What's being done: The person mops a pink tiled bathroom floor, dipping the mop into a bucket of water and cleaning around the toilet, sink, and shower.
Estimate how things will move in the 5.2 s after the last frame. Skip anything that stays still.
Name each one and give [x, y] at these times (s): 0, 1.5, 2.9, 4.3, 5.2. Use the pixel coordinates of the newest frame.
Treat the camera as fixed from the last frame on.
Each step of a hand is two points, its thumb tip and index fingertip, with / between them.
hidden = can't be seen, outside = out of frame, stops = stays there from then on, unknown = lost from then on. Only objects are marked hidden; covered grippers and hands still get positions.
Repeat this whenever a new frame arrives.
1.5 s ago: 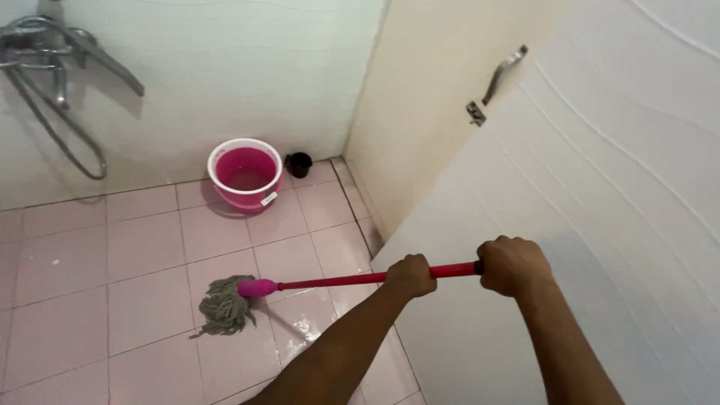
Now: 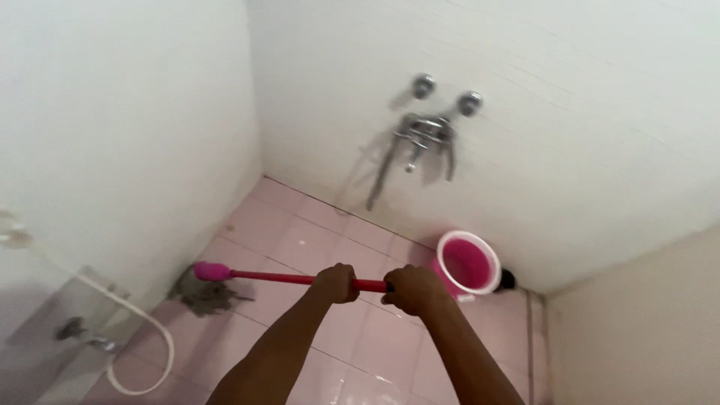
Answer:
red-handled string mop with pink socket: [287, 278] outside [283, 227] outside [333, 294]
left hand: [354, 293]/[348, 287] outside [333, 257]/[328, 259] outside [390, 362]/[385, 351]
right hand: [386, 303]/[394, 294] outside [356, 260]/[364, 254] outside [432, 387]/[434, 386]

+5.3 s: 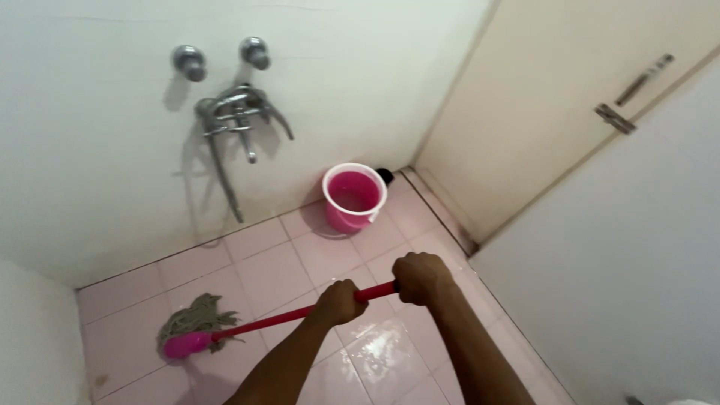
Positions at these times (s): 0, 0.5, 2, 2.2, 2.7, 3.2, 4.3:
red-handled string mop with pink socket: [287, 316] [198, 317] [409, 338] [356, 315] [181, 293] [206, 297] outside
left hand: [366, 305]/[356, 303] [281, 299]/[272, 297] [496, 370]/[482, 363] [443, 341]/[432, 332] [274, 303]/[265, 301] [300, 314]/[283, 311] outside
right hand: [408, 290]/[407, 288] [309, 307]/[323, 291] [542, 380]/[560, 381] [476, 344]/[495, 344] [280, 304]/[298, 296] [312, 315]/[334, 316] outside

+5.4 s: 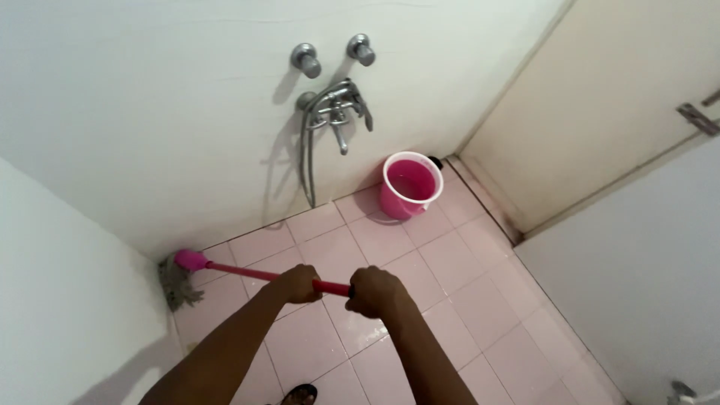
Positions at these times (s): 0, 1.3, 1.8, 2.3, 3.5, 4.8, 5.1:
red-handled string mop with pink socket: [259, 275] outside outside [434, 346] [377, 358] [413, 342] [343, 269]
left hand: [319, 296]/[312, 296] outside outside [494, 398]/[484, 385] outside/[443, 397] [461, 401]/[452, 386] [398, 305]/[388, 300]
right hand: [353, 309]/[361, 297] outside outside outside outside outside [427, 332]/[436, 323]

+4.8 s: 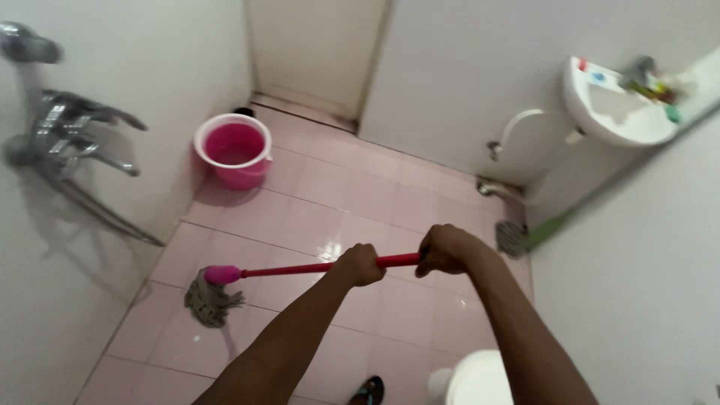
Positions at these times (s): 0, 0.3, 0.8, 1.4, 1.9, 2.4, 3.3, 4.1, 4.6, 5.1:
red-handled string mop with pink socket: [315, 268] [209, 267] [244, 276] [409, 302] [457, 314] [369, 258] [278, 241] [497, 359] [491, 349] [389, 255]
left hand: [381, 272]/[371, 269] [287, 252]/[277, 256] [332, 263]/[326, 258] [504, 325]/[492, 313] [532, 352]/[519, 341] [432, 277]/[422, 271] [347, 246]/[337, 245] outside outside/[553, 397] [453, 281]/[445, 278]
right hand: [419, 278]/[425, 264] [310, 251]/[315, 239] [370, 256]/[374, 245] [576, 338]/[580, 330] [608, 381]/[613, 372] [479, 287]/[482, 277] [381, 247]/[385, 239] outside outside [502, 295]/[505, 287]

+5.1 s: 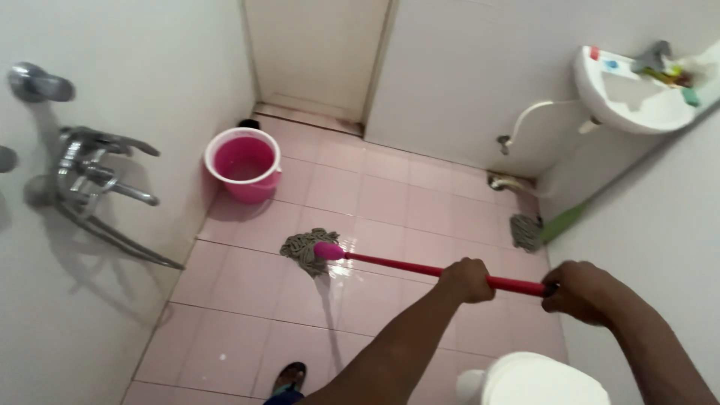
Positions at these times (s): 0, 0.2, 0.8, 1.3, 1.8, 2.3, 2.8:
red-handled string mop with pink socket: [419, 268] [363, 242] [294, 231] [402, 270] [510, 351] [469, 295] [326, 225]
left hand: [487, 291]/[477, 288] [426, 257]/[419, 258] [352, 240]/[348, 245] [468, 304]/[464, 303] outside/[589, 404] [534, 335]/[526, 330] [379, 256]/[376, 254]
right hand: [545, 306]/[545, 298] [473, 265]/[473, 259] [376, 247]/[388, 244] [520, 319]/[531, 322] outside [593, 345]/[603, 350] [409, 254]/[423, 258]

